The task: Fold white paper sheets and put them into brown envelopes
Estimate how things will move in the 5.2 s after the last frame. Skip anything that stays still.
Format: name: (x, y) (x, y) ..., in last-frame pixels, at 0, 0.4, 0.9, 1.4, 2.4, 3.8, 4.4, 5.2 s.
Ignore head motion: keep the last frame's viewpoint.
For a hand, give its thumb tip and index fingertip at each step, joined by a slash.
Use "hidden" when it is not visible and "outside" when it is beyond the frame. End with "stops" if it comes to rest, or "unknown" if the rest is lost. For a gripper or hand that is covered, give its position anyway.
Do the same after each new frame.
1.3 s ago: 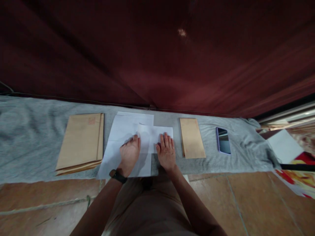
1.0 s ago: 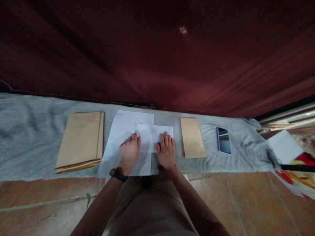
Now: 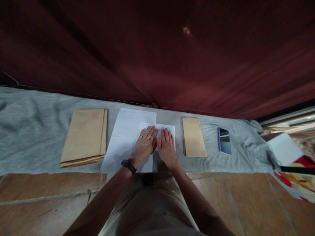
left hand: (155, 141)/(157, 131) (154, 141)/(157, 131) (148, 137)/(144, 127) (157, 138)/(157, 129) (160, 142)/(160, 132) (154, 147)/(158, 138) (154, 147)/(156, 138) (155, 145)/(153, 133)
right hand: (158, 140)/(161, 131) (155, 137)/(156, 128) (161, 140)/(164, 130) (161, 140)/(164, 130) (162, 141)/(163, 132) (164, 145)/(167, 135) (157, 137)/(158, 129) (163, 128)/(162, 123)

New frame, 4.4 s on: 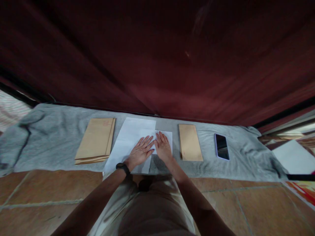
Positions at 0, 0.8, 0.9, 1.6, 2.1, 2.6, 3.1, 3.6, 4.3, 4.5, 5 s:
folded white paper sheet: (155, 142) (155, 142) (155, 142) (160, 137) (155, 148) stops
left hand: (152, 151)/(155, 143) (153, 149)/(152, 138) (154, 150)/(153, 139) (148, 146)/(145, 135) (143, 146)/(145, 137) (152, 145)/(153, 136) (151, 147)/(147, 137) (154, 167)/(156, 156) (153, 181)/(157, 163) (153, 181)/(157, 163) (147, 183)/(153, 167)
right hand: (156, 142)/(156, 135) (161, 135)/(161, 130) (161, 134)/(161, 130) (169, 131)/(168, 134) (167, 147)/(165, 147) (157, 152)/(158, 143) (158, 153)/(159, 143) (144, 147)/(140, 141) (144, 139)/(142, 131) (148, 147)/(145, 139) (160, 157)/(159, 148)

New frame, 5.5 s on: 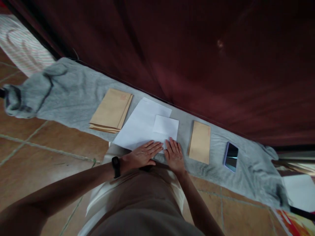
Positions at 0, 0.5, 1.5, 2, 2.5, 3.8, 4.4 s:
left hand: (156, 164)/(163, 150) (154, 164)/(162, 150) (160, 144)/(162, 134) (153, 150)/(160, 143) (153, 147)/(161, 144) (155, 132)/(152, 136) (155, 131)/(152, 133)
right hand: (166, 151)/(166, 141) (168, 156)/(170, 145) (168, 154)/(170, 144) (166, 155)/(169, 144) (169, 154)/(168, 145) (175, 142)/(172, 144) (175, 143)/(174, 145)

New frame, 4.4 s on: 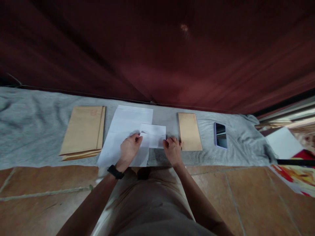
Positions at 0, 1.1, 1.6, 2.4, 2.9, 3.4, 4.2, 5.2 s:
left hand: (141, 137)/(139, 140) (142, 133)/(139, 135) (142, 130)/(139, 131) (143, 129)/(139, 128) (143, 129)/(140, 128) (150, 139)/(152, 129) (147, 141)/(142, 130) (152, 140)/(151, 131)
right hand: (165, 142)/(165, 145) (165, 137)/(166, 139) (165, 133)/(166, 136) (157, 137)/(157, 130) (154, 140)/(157, 130) (152, 135)/(153, 127) (155, 137)/(159, 128) (156, 136)/(159, 128)

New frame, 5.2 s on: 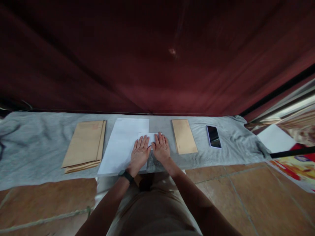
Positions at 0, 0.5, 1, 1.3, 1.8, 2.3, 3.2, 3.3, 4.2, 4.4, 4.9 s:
folded white paper sheet: (150, 142) (150, 142) (150, 142) (151, 142) (151, 142) (151, 142) (151, 142) (151, 142) (155, 136) (152, 144) (152, 150)
left hand: (150, 147)/(149, 139) (147, 148)/(148, 139) (140, 149)/(137, 139) (149, 146)/(147, 136) (148, 146)/(145, 137) (147, 146)/(144, 137) (147, 153)/(153, 145) (147, 152)/(153, 145) (143, 142)/(138, 134) (148, 148)/(148, 140) (146, 147)/(146, 141)
right hand: (153, 144)/(156, 136) (149, 145)/(151, 137) (156, 148)/(158, 138) (155, 148)/(158, 138) (155, 148)/(158, 138) (152, 150)/(155, 140) (155, 151)/(158, 141) (155, 151)/(157, 141) (161, 143)/(159, 142) (158, 149)/(157, 147) (163, 146)/(163, 146)

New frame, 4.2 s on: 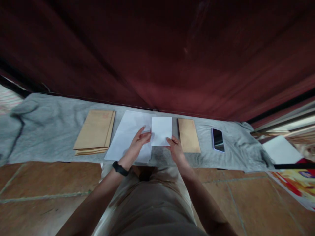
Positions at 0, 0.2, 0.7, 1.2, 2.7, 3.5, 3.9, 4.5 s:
folded white paper sheet: (161, 131) (157, 138) (156, 144) (158, 137) (162, 143) stops
left hand: (150, 135)/(145, 127) (154, 141)/(154, 134) (152, 140)/(152, 135) (156, 144)/(154, 143) (161, 146)/(158, 135) (156, 147)/(154, 137) (155, 148)/(154, 137) (152, 141)/(152, 134)
right hand: (167, 138)/(165, 137) (163, 143)/(162, 142) (167, 142)/(167, 142) (166, 138)/(165, 138) (160, 147)/(161, 137) (163, 148)/(169, 139) (159, 148)/(162, 139) (159, 148)/(162, 139)

